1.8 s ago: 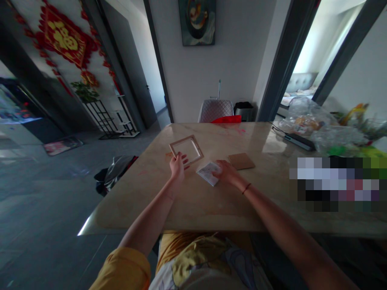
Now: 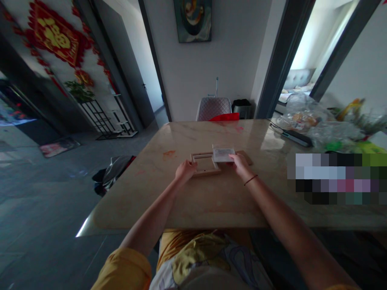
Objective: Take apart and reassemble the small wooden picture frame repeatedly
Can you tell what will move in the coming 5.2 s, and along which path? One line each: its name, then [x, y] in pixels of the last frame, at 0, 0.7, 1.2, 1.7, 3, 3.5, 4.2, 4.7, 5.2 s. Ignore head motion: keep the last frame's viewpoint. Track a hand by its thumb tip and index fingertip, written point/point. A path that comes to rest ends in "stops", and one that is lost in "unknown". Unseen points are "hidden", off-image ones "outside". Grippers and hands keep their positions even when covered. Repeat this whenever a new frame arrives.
small wooden picture frame: [205, 164] [205, 168] [205, 168] [205, 168] [205, 168] [205, 168] [205, 168] [209, 167] [217, 167]
photo print with white back: [223, 154] [210, 165] [211, 167] [215, 160] [207, 150] [206, 166] [217, 154] [220, 157] [219, 162]
left hand: [196, 163]/[193, 166] [199, 156]/[201, 155] [203, 159]/[205, 158] [201, 160]/[204, 154] unknown
right hand: [228, 155]/[228, 154] [215, 164]/[212, 161] [217, 159]/[212, 158] [223, 156]/[217, 156] [215, 158]/[216, 157] [216, 157]/[214, 156] [226, 151]/[226, 148] [228, 152]/[227, 150] [225, 152]/[224, 152]

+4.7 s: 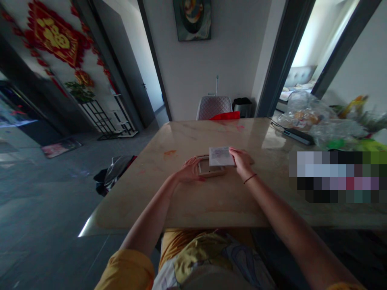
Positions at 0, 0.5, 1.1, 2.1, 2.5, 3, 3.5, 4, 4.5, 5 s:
small wooden picture frame: [210, 166] [219, 167] stops
photo print with white back: [221, 156] [220, 161] [218, 162] [217, 165] stops
brown frame backing board: [247, 156] [247, 156] [247, 156] [247, 156] [247, 156] [247, 156] [247, 156] [247, 156] [239, 156] [232, 147]
left hand: [206, 181]/[204, 158] [216, 182]/[207, 157] [216, 182]/[207, 158] [216, 181]/[207, 158] [216, 181]/[207, 160] [216, 179]/[210, 158] [208, 172]/[209, 161] stops
right hand: [229, 150]/[228, 149] [226, 151]/[225, 151] [224, 151]/[222, 153] [225, 156]/[221, 155] [221, 157]/[219, 157] [219, 167]/[217, 158] [221, 170]/[217, 157] [223, 161]/[221, 156] [232, 162]/[244, 154] [240, 144]/[239, 142]

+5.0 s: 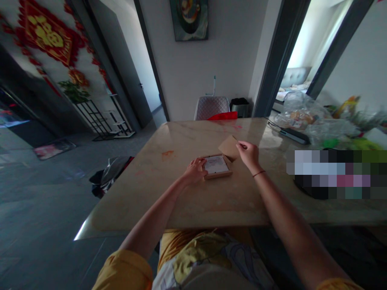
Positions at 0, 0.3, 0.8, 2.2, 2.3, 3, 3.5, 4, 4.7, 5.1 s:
brown frame backing board: [230, 147] [220, 150] [215, 158] [214, 162] stops
right hand: [238, 144]/[237, 142] [224, 151]/[222, 151] [218, 157]/[215, 158] [219, 167]/[217, 168] [219, 167]/[217, 167] [229, 153]/[227, 152] [220, 159]/[218, 156] [223, 157]/[219, 158] [226, 160]/[225, 160] [225, 160]/[225, 159]

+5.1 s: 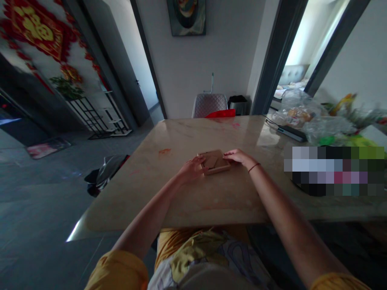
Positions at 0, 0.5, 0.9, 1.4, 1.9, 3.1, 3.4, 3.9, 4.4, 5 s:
small wooden picture frame: [213, 162] [213, 163] [213, 163] [214, 163] [213, 163] [209, 161] [209, 160] [211, 160] [205, 155] [200, 153]
brown frame backing board: [213, 160] [213, 161] [213, 160] [213, 160] [213, 160] [209, 158] [209, 158] [210, 158] [205, 154] [199, 151]
left hand: [208, 168]/[206, 160] [207, 168]/[206, 159] [208, 168]/[206, 159] [208, 168]/[206, 160] [209, 168]/[207, 159] [205, 166]/[203, 158] [205, 166]/[203, 158] [205, 175]/[198, 155] [200, 171]/[199, 154] [196, 168]/[196, 150]
right hand: [222, 158]/[222, 157] [221, 157]/[222, 157] [222, 158]/[222, 158] [222, 158]/[224, 159] [218, 170]/[221, 162] [218, 166]/[218, 158] [218, 169]/[217, 158] [220, 172]/[218, 152] [217, 166]/[214, 148] [215, 158]/[210, 150]

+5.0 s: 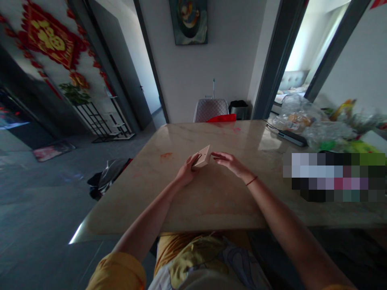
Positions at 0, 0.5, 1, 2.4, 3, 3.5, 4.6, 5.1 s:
small wooden picture frame: [202, 157] [212, 162] [205, 159] [207, 165] stops
brown frame backing board: [200, 155] [208, 161] hidden hidden hidden hidden hidden hidden
left hand: [197, 172]/[198, 154] [205, 175]/[208, 158] [206, 167]/[205, 166] [196, 158]/[198, 157] [195, 165]/[197, 151] [195, 163]/[193, 165] [186, 152]/[189, 170] [196, 162]/[195, 164]
right hand: [216, 162]/[211, 154] [217, 164]/[216, 156] [215, 163]/[215, 154] [216, 158]/[218, 160] [223, 164]/[216, 150] [219, 159]/[224, 165] [224, 152]/[228, 167] [219, 158]/[222, 166]

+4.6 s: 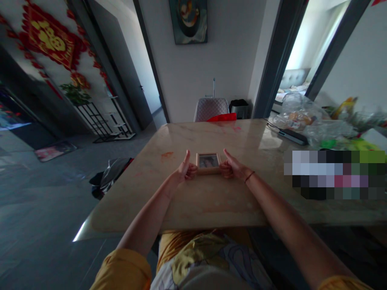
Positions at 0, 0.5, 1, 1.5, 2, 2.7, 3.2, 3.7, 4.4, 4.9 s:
small wooden picture frame: [209, 163] [209, 163] [206, 160] [203, 152] [209, 156] [207, 155] [208, 156] stops
photo print with white back: [209, 161] [209, 160] [206, 158] [203, 152] [209, 156] [206, 155] [208, 155] stops
left hand: [187, 151]/[190, 169] [197, 161]/[195, 163] [205, 173]/[197, 161] [201, 168]/[187, 144] [203, 171]/[193, 147] [203, 170]/[195, 152] [205, 170]/[208, 159] [204, 169]/[208, 161] [204, 171]/[208, 162] [204, 171]/[211, 159]
right hand: [224, 150]/[228, 166] [220, 157]/[223, 165] [214, 163]/[215, 163] [213, 160]/[215, 148] [214, 163]/[215, 159] [213, 159]/[214, 158] [213, 158]/[212, 159] [216, 156]/[215, 155] stops

